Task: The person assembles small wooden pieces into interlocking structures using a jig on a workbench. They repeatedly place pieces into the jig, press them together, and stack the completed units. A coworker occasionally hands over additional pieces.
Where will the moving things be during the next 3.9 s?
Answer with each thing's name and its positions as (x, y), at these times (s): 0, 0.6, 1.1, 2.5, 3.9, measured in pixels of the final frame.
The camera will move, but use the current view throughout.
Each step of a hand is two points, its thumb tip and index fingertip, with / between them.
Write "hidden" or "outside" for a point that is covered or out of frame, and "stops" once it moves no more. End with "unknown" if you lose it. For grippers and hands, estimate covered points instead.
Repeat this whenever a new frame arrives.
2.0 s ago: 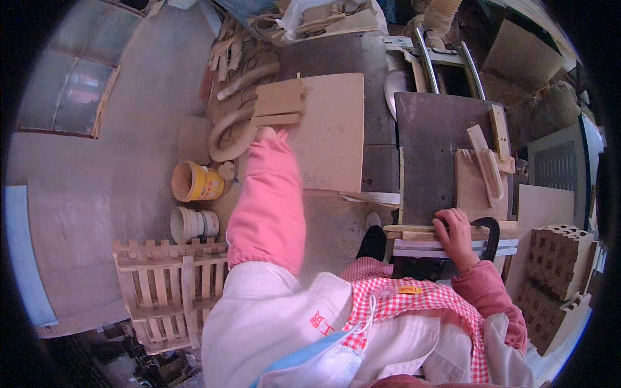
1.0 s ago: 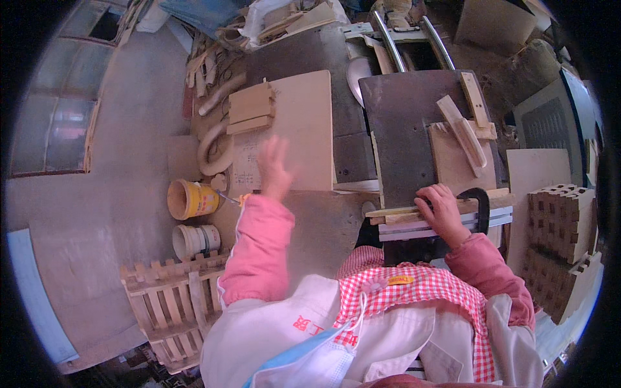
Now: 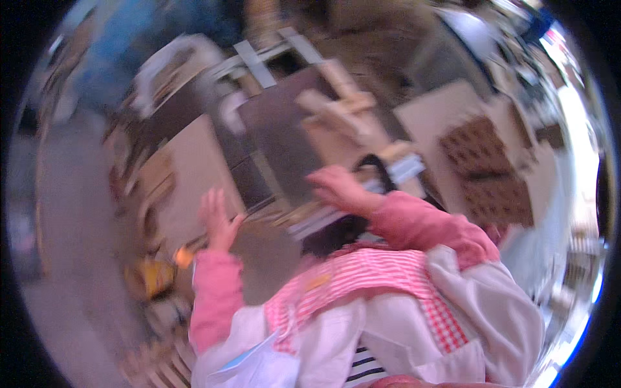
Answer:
bunch of flat wooden slats: hidden (518, 109) (510, 110) (293, 188) (291, 180)
left hand: (245, 214)/(224, 191) (309, 203)/(304, 195) (311, 206)/(305, 197) (263, 212)/(263, 210) (265, 213)/(265, 210)
right hand: (317, 193)/(311, 180) (515, 113)/(521, 96) (512, 128)/(517, 120) (314, 177)/(308, 171) (298, 159)/(292, 155)

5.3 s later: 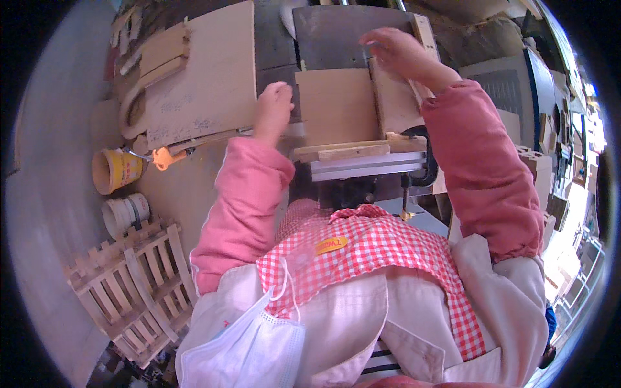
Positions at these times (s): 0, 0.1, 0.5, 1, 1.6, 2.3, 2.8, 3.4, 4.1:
left hand: (287, 86)/(289, 89) (287, 94)/(288, 96) (282, 78)/(281, 79) (274, 85)/(276, 86) (257, 66)/(257, 68) (379, 137)/(381, 116) (376, 133)/(374, 114) (388, 137)/(383, 115) (383, 130)/(378, 107)
right hand: (376, 49)/(365, 43) (403, 46)/(394, 34) (436, 81)/(434, 65) (427, 94)/(424, 84) (419, 231)/(426, 221) (420, 278)/(422, 270) (441, 279)/(443, 271) (476, 270)/(477, 260) (443, 274)/(444, 263)

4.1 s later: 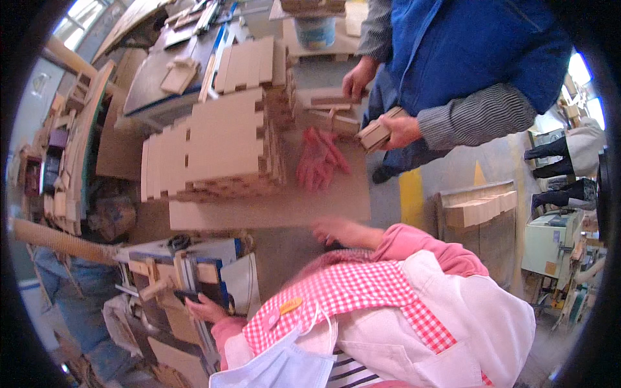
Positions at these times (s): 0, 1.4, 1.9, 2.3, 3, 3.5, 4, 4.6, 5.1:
right hand: (323, 234)/(313, 230) (302, 117)/(298, 111) (323, 225)/(320, 223) (320, 223)/(318, 223) (324, 224)/(321, 221) (338, 216)/(333, 216) (342, 197)/(336, 192) (357, 164)/(352, 160) (325, 175)/(326, 161)

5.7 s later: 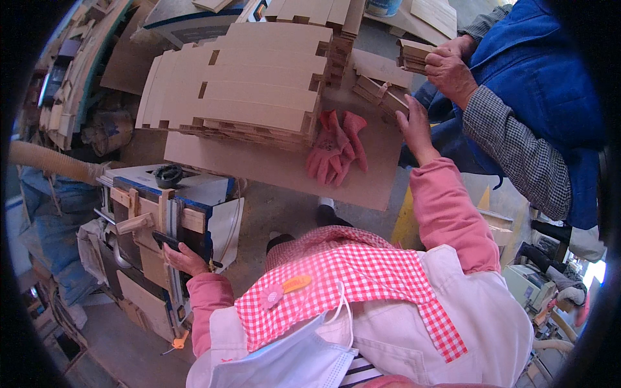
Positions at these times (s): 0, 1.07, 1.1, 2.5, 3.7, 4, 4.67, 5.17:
tied bundle of thin wooden pieces: (381, 94) (376, 93) (376, 93) (376, 104) (380, 123) (379, 126) (378, 126) (372, 161)
right hand: (397, 113)/(407, 94) (387, 116)/(392, 89) (388, 117)/(393, 90) (383, 128)/(389, 105) (376, 150)/(370, 127) (374, 154)/(370, 131) (377, 164)/(377, 136) (359, 190)/(367, 176)

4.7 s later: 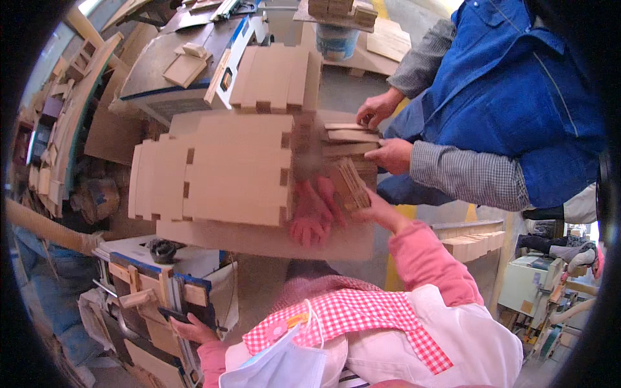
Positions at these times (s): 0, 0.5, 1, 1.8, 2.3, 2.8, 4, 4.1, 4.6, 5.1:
tied bundle of thin wooden pieces: (350, 185) (351, 218) (360, 216) (365, 204) (358, 210) (361, 213) (379, 234) (377, 230) (347, 252) (294, 299)
left hand: (188, 315)/(170, 319) (196, 291)/(175, 295) (196, 286)/(174, 288) (198, 316)/(176, 318) (197, 317)/(175, 319) (195, 315)/(174, 317) (189, 300)/(168, 305) (190, 300)/(169, 305) (186, 314)/(170, 307) (276, 302)/(297, 282)
right hand: (355, 219)/(352, 191) (344, 245)/(349, 229) (350, 237)/(355, 224) (355, 231)/(358, 212) (349, 235)/(350, 214) (351, 238)/(353, 217) (375, 249)/(374, 234) (373, 245)/(372, 231) (343, 275)/(340, 251) (302, 325)/(286, 299)

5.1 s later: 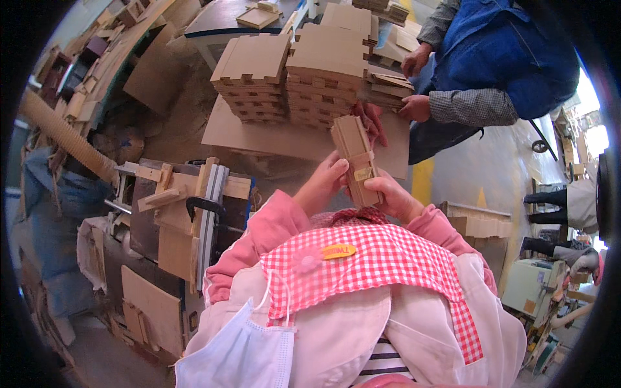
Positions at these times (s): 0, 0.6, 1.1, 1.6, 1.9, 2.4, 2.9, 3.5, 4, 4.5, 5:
tied bundle of thin wooden pieces: (357, 161) (262, 191) (276, 183) (296, 160) (303, 150) (285, 168) (300, 172) (299, 164) (328, 164) (403, 132) (380, 116)
left hand: (342, 159)/(357, 155) (241, 190)/(266, 173) (261, 183)/(281, 168) (268, 164)/(270, 146) (296, 174)/(301, 156) (296, 168)/(286, 159) (317, 172)/(297, 160) (315, 178)/(306, 166) (332, 188)/(323, 169) (328, 207)/(326, 201) (332, 209)/(331, 206)
right hand: (367, 178)/(346, 169) (298, 187)/(287, 173) (307, 191)/(300, 177) (313, 175)/(306, 155) (328, 158)/(303, 163) (318, 167)/(318, 162) (320, 169)/(318, 165) (320, 174)/(320, 164) (340, 193)/(332, 168) (410, 149)/(413, 130) (396, 129)/(392, 109)

